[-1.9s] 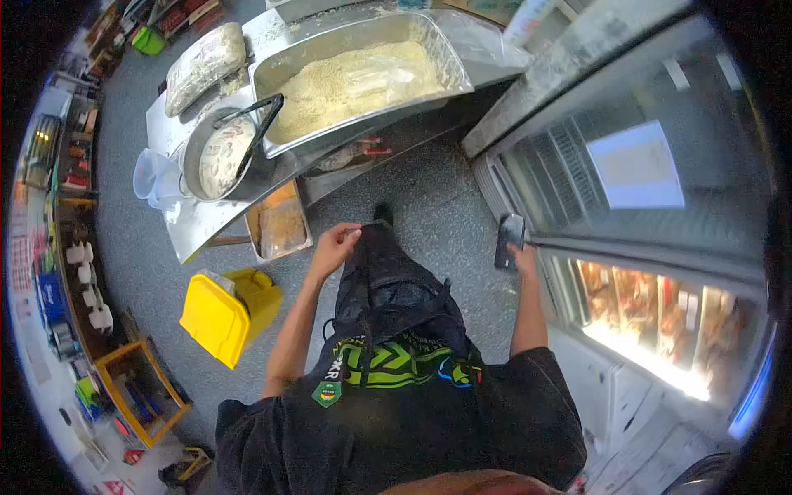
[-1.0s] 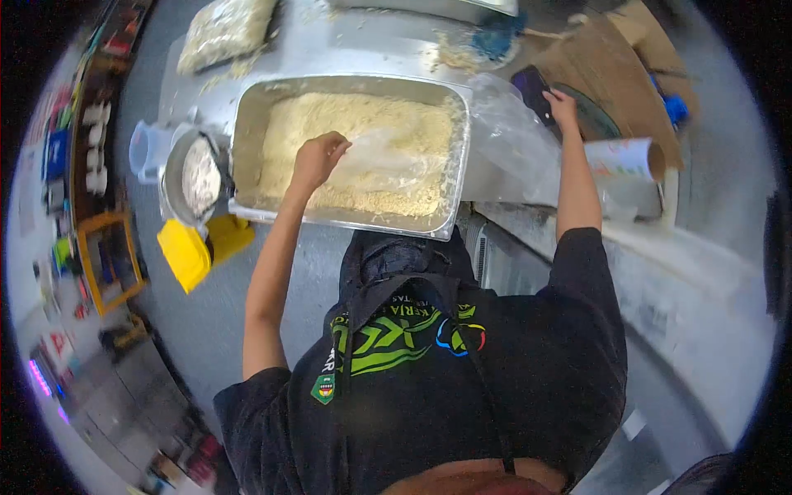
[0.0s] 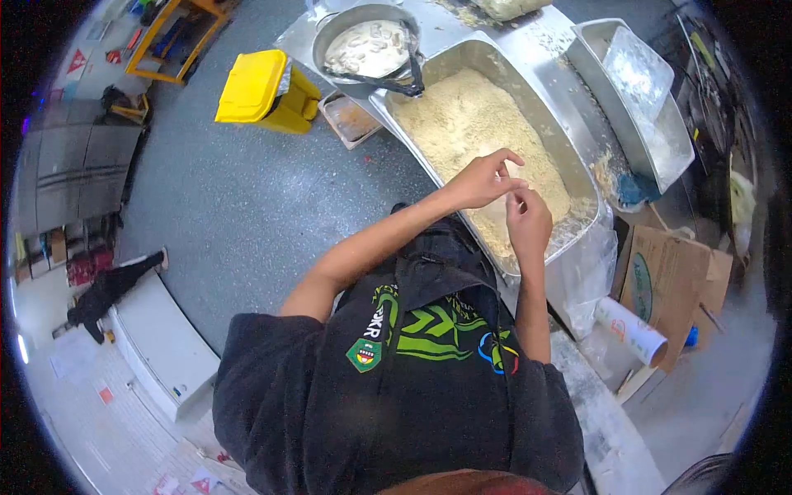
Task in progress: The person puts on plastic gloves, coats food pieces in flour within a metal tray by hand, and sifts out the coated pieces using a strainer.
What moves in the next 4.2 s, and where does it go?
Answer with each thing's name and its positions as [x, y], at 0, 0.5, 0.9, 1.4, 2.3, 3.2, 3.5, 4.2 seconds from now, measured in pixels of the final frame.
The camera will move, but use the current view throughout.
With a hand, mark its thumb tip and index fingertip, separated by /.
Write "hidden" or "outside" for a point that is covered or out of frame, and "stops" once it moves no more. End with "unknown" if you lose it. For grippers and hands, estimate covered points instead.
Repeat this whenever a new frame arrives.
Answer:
left hand: [522, 189]/[518, 168] [507, 189]/[515, 181] [521, 206]/[524, 198] [525, 238]/[530, 232] [563, 309]/[559, 300] [493, 241]/[481, 240] [360, 291]/[353, 291] [269, 245]/[282, 228]
right hand: [513, 198]/[518, 193] [510, 196]/[508, 192] [530, 171]/[513, 156] [491, 208]/[504, 185] [627, 286]/[625, 250] [531, 256]/[537, 249] [419, 269]/[419, 263] [272, 283]/[274, 279]

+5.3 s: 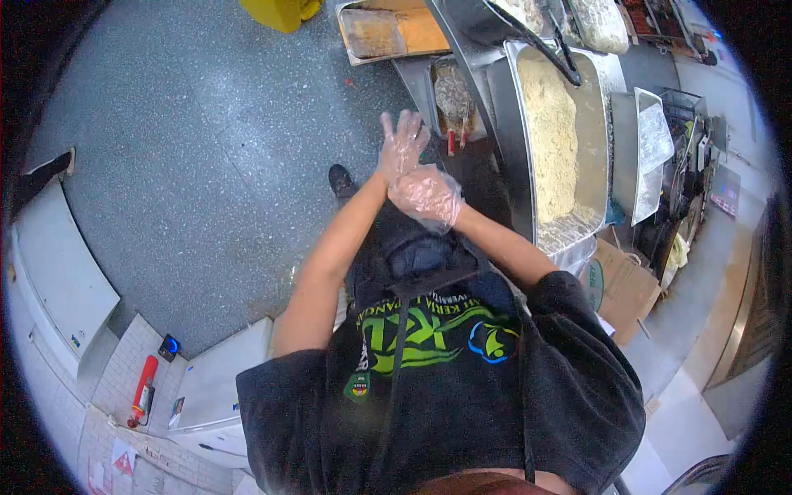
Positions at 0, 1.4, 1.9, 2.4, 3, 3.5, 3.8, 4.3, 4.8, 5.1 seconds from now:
wire strainer with red handle: [453, 99] [469, 90] [567, 177] [609, 189] [604, 222] [606, 233] stops
left hand: [429, 157]/[425, 129] [308, 184]/[308, 174] [581, 126]/[581, 119] [550, 101]/[535, 86] [585, 138]/[594, 129] [534, 124]/[539, 112] [540, 121]/[543, 107] [549, 127]/[553, 116] [517, 127]/[523, 127] [526, 104]/[537, 95]
right hand: [400, 193]/[408, 192] [479, 215]/[473, 213] [588, 256]/[585, 252] [620, 266]/[610, 270] [588, 248]/[576, 256] [613, 241]/[609, 242] [578, 154]/[577, 156] [593, 137]/[581, 139] [542, 135]/[531, 137] [573, 117]/[579, 113]

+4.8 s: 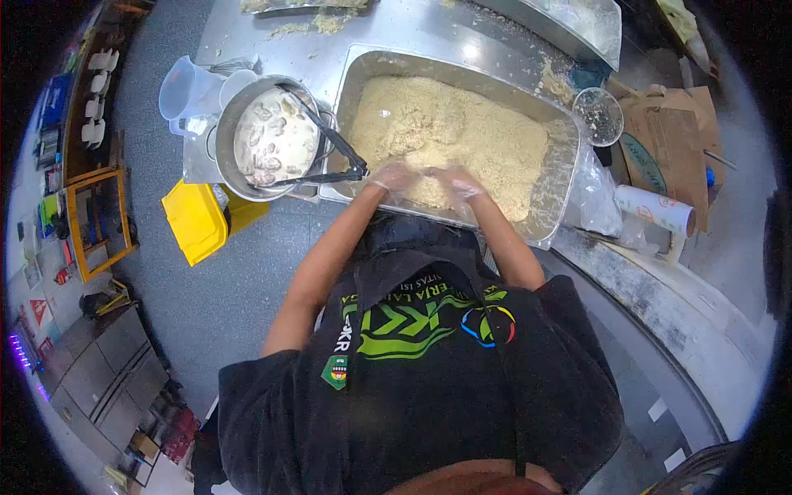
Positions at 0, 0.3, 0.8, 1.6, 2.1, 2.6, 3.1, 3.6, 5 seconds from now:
left hand: [410, 185]/[418, 169] [392, 163]/[388, 144] [366, 163]/[362, 149] [373, 172]/[364, 168] [400, 157]/[399, 138] [401, 178]/[397, 169] [379, 141]/[373, 130] [418, 142]/[416, 123] [378, 149]/[380, 140]
right hand: [429, 172]/[430, 171] [423, 125]/[423, 110] [364, 135]/[369, 116] [377, 136]/[383, 118] [420, 175]/[420, 157] [436, 171]/[429, 170] [445, 134]/[453, 116] [454, 120]/[452, 110] [412, 158]/[404, 149]

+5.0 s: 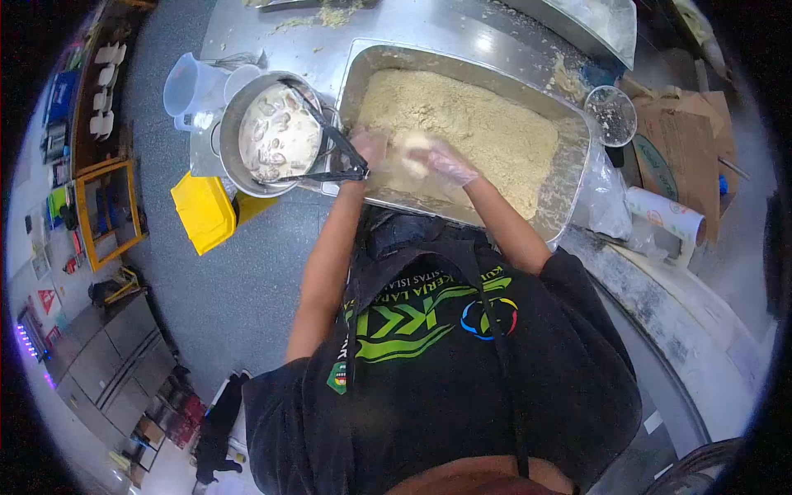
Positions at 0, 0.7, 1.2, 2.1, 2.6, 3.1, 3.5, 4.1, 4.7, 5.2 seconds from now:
plastic-wrapped tray of breaded food: outside outside outside outside outside outside outside outside [381, 10] [426, 26]
flour-coated food piece: hidden hidden [475, 139] [465, 182] [444, 159] [407, 72] [289, 6] [280, 13] [306, 14] [352, 19]
left hand: [383, 145]/[385, 136] [409, 117]/[403, 106] [469, 118]/[457, 93] outside outside outside/[276, 1] [250, 2]/outside outside [306, 13]/[313, 3] [363, 23]/[337, 9]
right hand: [415, 157]/[407, 147] [437, 119]/[431, 107] [520, 147]/[497, 123] [475, 187]/[489, 178] [452, 165]/[472, 157] [414, 71]/[421, 58] outside outside [437, 3]/[442, 6] [496, 24]/[509, 32]

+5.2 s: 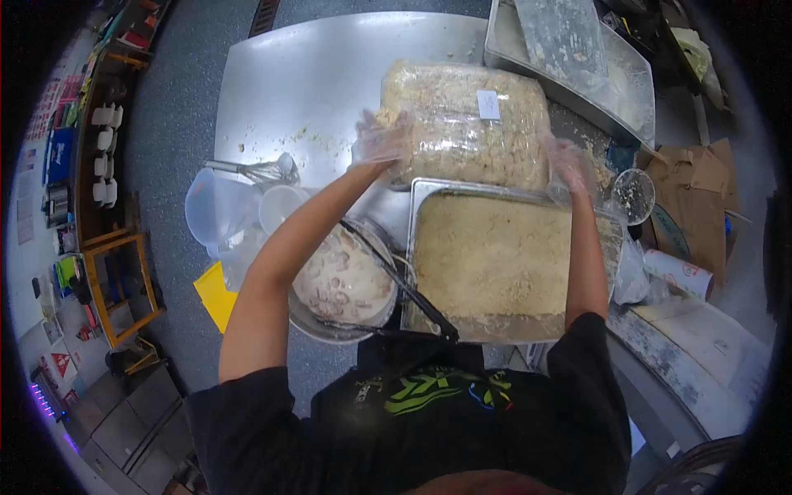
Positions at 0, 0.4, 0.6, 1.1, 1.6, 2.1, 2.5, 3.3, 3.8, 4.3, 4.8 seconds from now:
flour-coated food piece: [386, 120] [391, 109] [387, 111] [392, 131] [355, 165] [355, 165] [355, 165] [359, 148] [337, 139] [411, 138] [395, 139]
flour-coated food piece: hidden hidden hidden [484, 287] [473, 282] hidden hidden [505, 286] [523, 278] [512, 195] [438, 140]
left hand: [407, 134]/[373, 112] [425, 128]/[383, 99] [417, 132]/[377, 104] [446, 150]/[426, 139] [544, 375]/[543, 355] [483, 380]/[472, 359] [451, 372]/[442, 354] [349, 147]/[339, 143] [355, 135]/[344, 128] [403, 151]/[395, 121] [383, 140]/[386, 137]
right hand: [549, 142]/[556, 143] [560, 239]/[558, 234] [527, 249]/[526, 236] [508, 290]/[504, 274] [504, 325]/[490, 300] [439, 267]/[443, 260] [430, 257]/[436, 245] [503, 299]/[516, 289] [519, 290]/[529, 276] [523, 207]/[535, 193] [442, 145]/[441, 117]

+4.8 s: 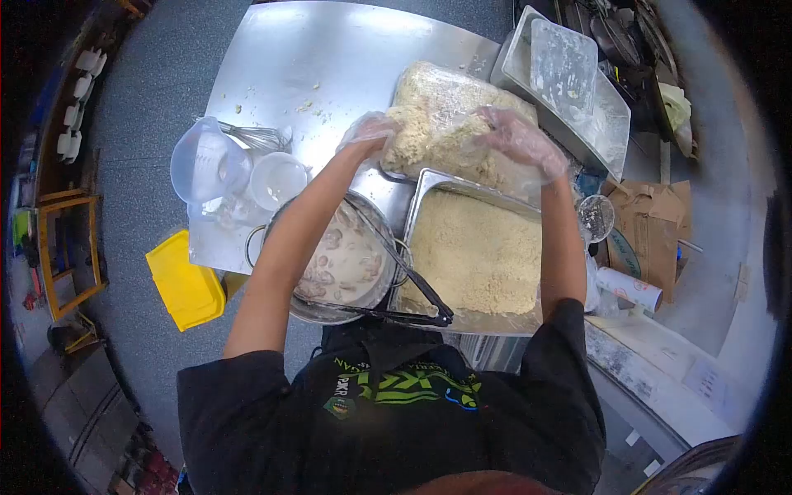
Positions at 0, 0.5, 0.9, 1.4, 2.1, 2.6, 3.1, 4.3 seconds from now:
wire strainer with red handle: [594, 219] [594, 219] [594, 219] [594, 219] [594, 219] [594, 219] [594, 219] [627, 229]
flour-coated food piece: [463, 137] [432, 134] [417, 144] [425, 138] [426, 142] hidden hidden hidden
left hand: [401, 128]/[401, 126] [397, 124]/[394, 118] [418, 108]/[417, 107] [417, 107]/[420, 113] [391, 92]/[388, 101] [479, 164]/[465, 137] [469, 299]/[458, 288] [496, 248]/[496, 228]
right hand: [479, 141]/[477, 118] [446, 101]/[451, 83] [411, 116]/[414, 99] [447, 112]/[448, 94] [542, 208]/[538, 202] [474, 241]/[481, 226] [525, 291]/[521, 284] [614, 313]/[622, 303]

